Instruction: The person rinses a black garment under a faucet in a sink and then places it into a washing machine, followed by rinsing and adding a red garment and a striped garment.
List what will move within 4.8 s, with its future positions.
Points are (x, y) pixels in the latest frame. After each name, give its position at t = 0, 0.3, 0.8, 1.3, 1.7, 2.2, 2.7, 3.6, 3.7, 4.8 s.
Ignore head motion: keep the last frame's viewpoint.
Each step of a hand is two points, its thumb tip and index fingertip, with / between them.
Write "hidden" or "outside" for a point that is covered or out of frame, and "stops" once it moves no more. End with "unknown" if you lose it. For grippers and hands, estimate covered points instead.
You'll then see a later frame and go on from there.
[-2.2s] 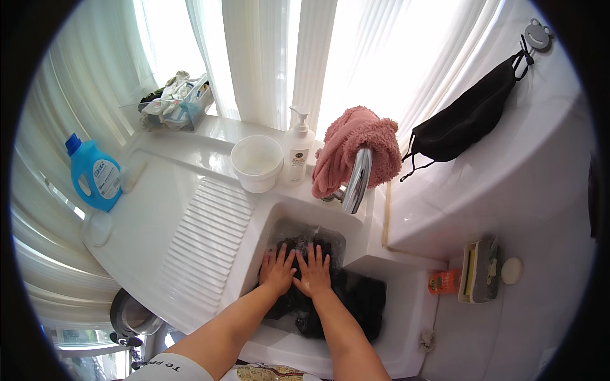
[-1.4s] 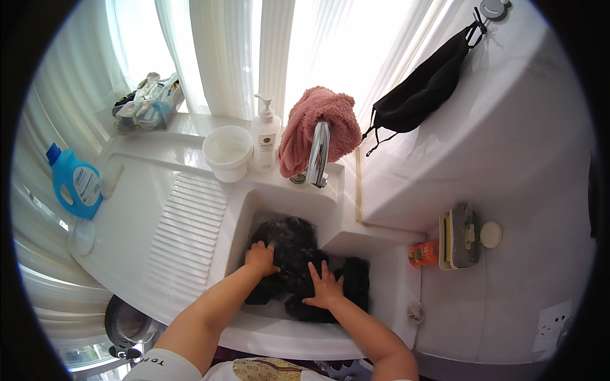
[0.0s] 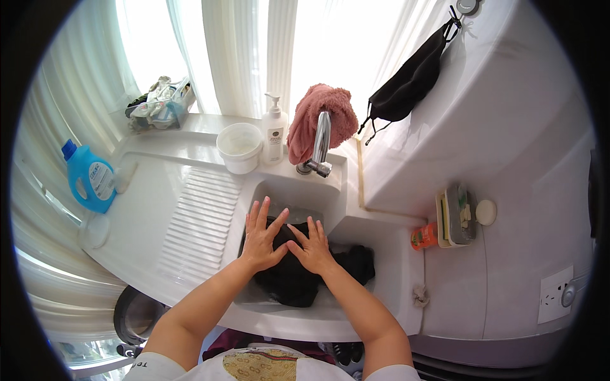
black garment: (294, 276) (299, 268) (303, 265) (303, 270) (302, 253) (293, 259) (294, 270) (302, 268) (302, 267) (315, 262)
left hand: (285, 246)/(284, 212) (293, 251)/(291, 233) (291, 235)/(288, 228) (290, 230)/(298, 238) (259, 223)/(275, 229) (288, 237)/(280, 217) (283, 242)/(280, 236) (301, 271)/(290, 246) (300, 268)/(290, 242) (289, 263)/(271, 216)
right hand: (284, 248)/(291, 225) (291, 262)/(297, 240) (294, 246)/(297, 235) (328, 271)/(336, 251) (342, 230)/(340, 222) (288, 265)/(307, 230) (289, 253)/(298, 226) (301, 291)/(313, 255) (297, 288)/(311, 254) (344, 248)/(351, 242)

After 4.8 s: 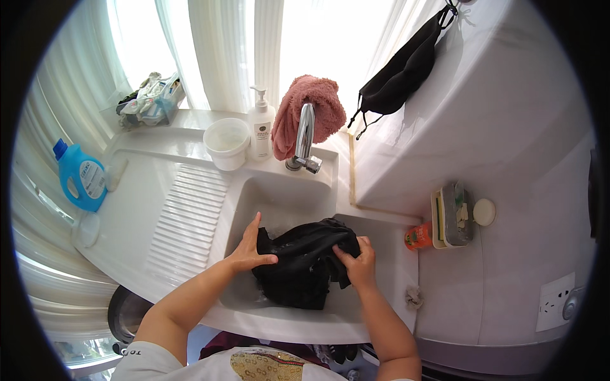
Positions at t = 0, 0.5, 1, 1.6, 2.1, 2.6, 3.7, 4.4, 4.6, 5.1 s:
black garment: (303, 262) (339, 229) (321, 236) (294, 261) (293, 260) (298, 261) (307, 237) (304, 191) (315, 199) (285, 228)
left hand: (277, 262)/(259, 214) (320, 266)/(303, 235) (278, 225)/(275, 213) (264, 263)/(271, 248) (266, 278)/(282, 233) (276, 280)/(291, 245) (279, 268)/(266, 214) (299, 228)/(271, 201) (250, 191)/(252, 181) (273, 205)/(288, 195)
right hand: (333, 247)/(341, 241) (403, 214)/(383, 199) (391, 248)/(378, 254) (290, 281)/(303, 250) (301, 281)/(313, 236) (284, 287)/(298, 257) (349, 231)/(356, 219) (330, 192)/(337, 164) (371, 214)/(376, 193) (339, 238)/(302, 221)

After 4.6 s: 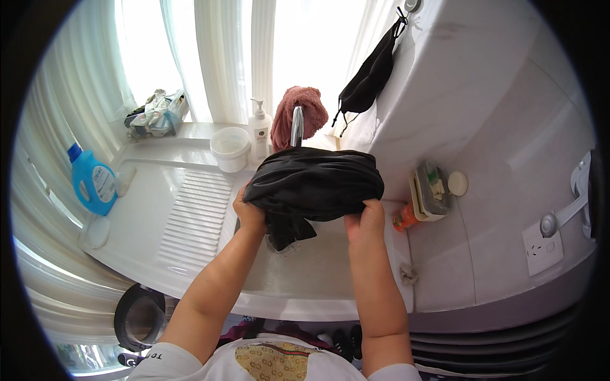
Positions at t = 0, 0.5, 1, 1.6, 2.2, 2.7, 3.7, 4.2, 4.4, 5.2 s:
black garment: (311, 186) (286, 212) (297, 208) (290, 231) (287, 227) (293, 236) (287, 238) (285, 231) (280, 225) (150, 223)
left hand: (255, 184)/(256, 177) (276, 190)/(288, 181) (251, 221)/(261, 214) (268, 218)/(288, 220) (270, 213)/(274, 212) (277, 218)/(293, 221) (270, 222)/(289, 225) (270, 214)/(270, 215) (236, 206)/(246, 205) (102, 217)/(126, 205)
right hand: (358, 192)/(360, 175) (333, 218)/(301, 208) (330, 207)/(322, 199) (311, 227)/(296, 213) (326, 213)/(312, 203) (314, 207)/(302, 208) (305, 212)/(295, 214) (310, 207)/(303, 208) (311, 200)/(299, 200) (170, 223)/(188, 210)

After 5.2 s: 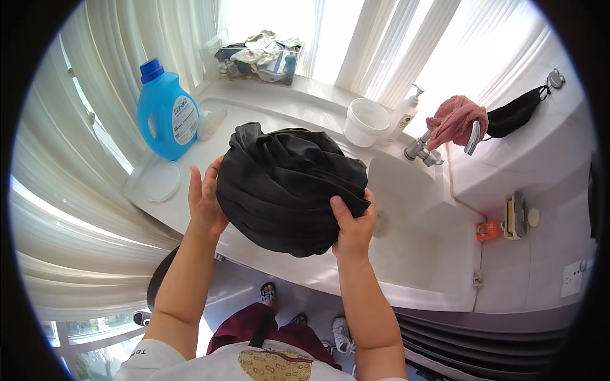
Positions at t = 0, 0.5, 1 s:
black garment: (291, 190) (239, 305) (227, 292)
left hand: (198, 169)/(234, 157) (194, 314)/(212, 275) (200, 291)/(210, 275)
right hand: (333, 197)/(348, 184) (267, 328)/(282, 308) (241, 301)/(252, 290)

